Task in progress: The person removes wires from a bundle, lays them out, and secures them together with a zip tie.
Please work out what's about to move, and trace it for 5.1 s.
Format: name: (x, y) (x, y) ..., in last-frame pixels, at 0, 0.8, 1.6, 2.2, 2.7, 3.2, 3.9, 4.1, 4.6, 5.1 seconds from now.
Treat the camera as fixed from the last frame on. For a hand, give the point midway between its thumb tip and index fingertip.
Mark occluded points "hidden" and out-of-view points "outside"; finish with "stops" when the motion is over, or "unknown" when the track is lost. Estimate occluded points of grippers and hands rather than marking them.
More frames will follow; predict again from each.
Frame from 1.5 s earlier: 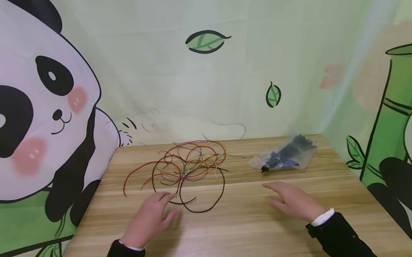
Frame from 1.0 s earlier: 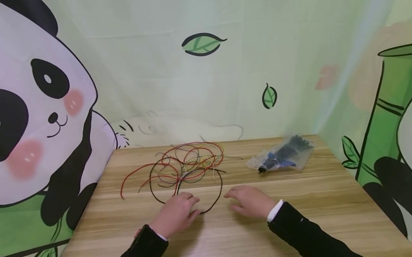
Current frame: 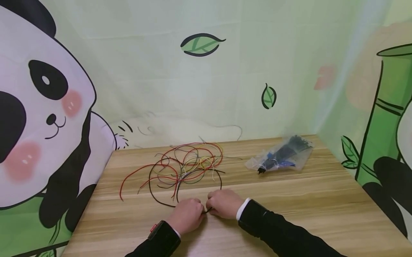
black wire: (206, 212) (206, 209) (215, 197) (224, 191) (234, 182) (239, 182) (237, 192) (236, 194) (237, 190) (237, 189)
left hand: (200, 208) (193, 205) (186, 195) (189, 193) (184, 186) (175, 187) (167, 203) (168, 211) (170, 217) (171, 217)
right hand: (208, 205) (220, 198) (247, 186) (267, 175) (284, 167) (292, 167) (291, 174) (285, 178) (282, 192) (279, 189)

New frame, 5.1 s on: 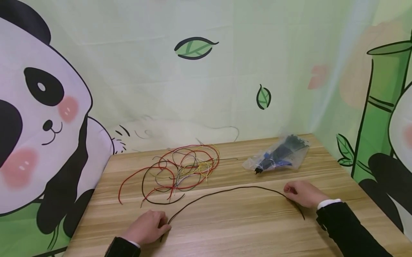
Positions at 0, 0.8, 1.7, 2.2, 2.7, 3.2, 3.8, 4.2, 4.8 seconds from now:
short white wire: hidden hidden hidden hidden hidden hidden (198, 169) (196, 174) (201, 180)
left hand: (169, 219) (191, 182) (199, 177) (200, 177) (199, 177) (200, 177) (203, 179) (204, 179) (201, 177)
right hand: (276, 189) (230, 178) (207, 181) (208, 180) (206, 179) (207, 179) (208, 185) (208, 191) (206, 202)

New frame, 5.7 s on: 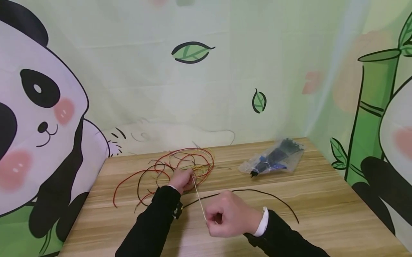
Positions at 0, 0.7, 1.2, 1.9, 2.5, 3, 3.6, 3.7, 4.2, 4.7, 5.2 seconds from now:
short white wire: (200, 200) (235, 200) (227, 188) (223, 184) (217, 191) (219, 194) (218, 186) (219, 187) (219, 188) (218, 189) (197, 190)
left hand: (191, 171) (193, 171) (224, 186) (190, 193) (178, 198) (179, 197) (182, 201) (183, 202) (186, 204) (185, 202) (187, 173)
right hand: (211, 214) (249, 203) (238, 187) (252, 181) (261, 181) (256, 183) (256, 186) (256, 186) (257, 189) (255, 188) (220, 175)

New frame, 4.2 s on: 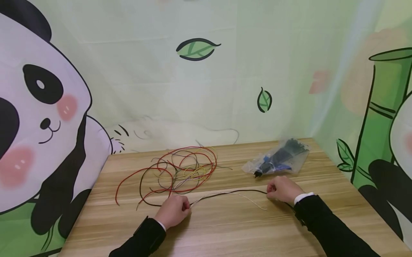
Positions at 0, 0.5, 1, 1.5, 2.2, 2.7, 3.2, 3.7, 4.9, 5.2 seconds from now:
yellow wire: (198, 168) (198, 168) (198, 168) (197, 170) (196, 173) (198, 176) (199, 169) (202, 166) (212, 148) (212, 148)
left hand: (188, 204) (188, 201) (190, 172) (192, 172) (191, 176) (188, 177) (179, 174) (174, 171) (162, 162) (158, 155)
right hand: (261, 189) (259, 188) (223, 175) (195, 167) (195, 174) (203, 171) (215, 165) (224, 161) (254, 140) (259, 143)

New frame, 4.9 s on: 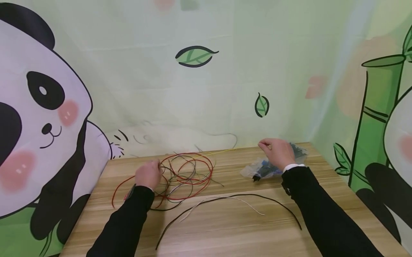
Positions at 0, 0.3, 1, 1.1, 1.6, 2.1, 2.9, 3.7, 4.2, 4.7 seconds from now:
yellow wire: (210, 152) (211, 151) (212, 171) (213, 174) (215, 184) (220, 195) (220, 195) (219, 195) (222, 197) (222, 201)
left hand: (161, 166) (157, 159) (143, 178) (140, 180) (137, 194) (146, 211) (150, 208) (152, 203) (158, 220) (162, 224)
right hand: (252, 143) (257, 146) (268, 164) (271, 166) (281, 173) (286, 178) (284, 184) (276, 179) (281, 190) (279, 191)

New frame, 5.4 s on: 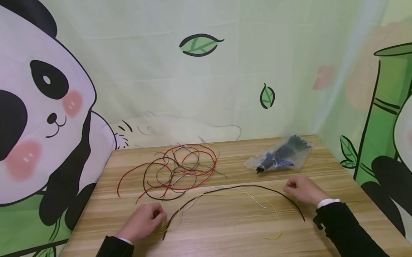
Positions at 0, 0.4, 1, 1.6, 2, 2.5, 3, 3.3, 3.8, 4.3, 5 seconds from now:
red wire: (197, 186) (197, 186) (204, 179) (206, 177) (204, 177) (197, 177) (195, 175) (194, 175) (196, 175) (200, 171) (215, 176)
left hand: (167, 209) (167, 195) (194, 177) (198, 178) (195, 179) (179, 179) (174, 174) (173, 177) (163, 181) (153, 180) (157, 185)
right hand: (275, 185) (262, 180) (205, 174) (209, 175) (208, 173) (208, 170) (208, 169) (209, 169) (219, 166) (236, 159) (268, 164)

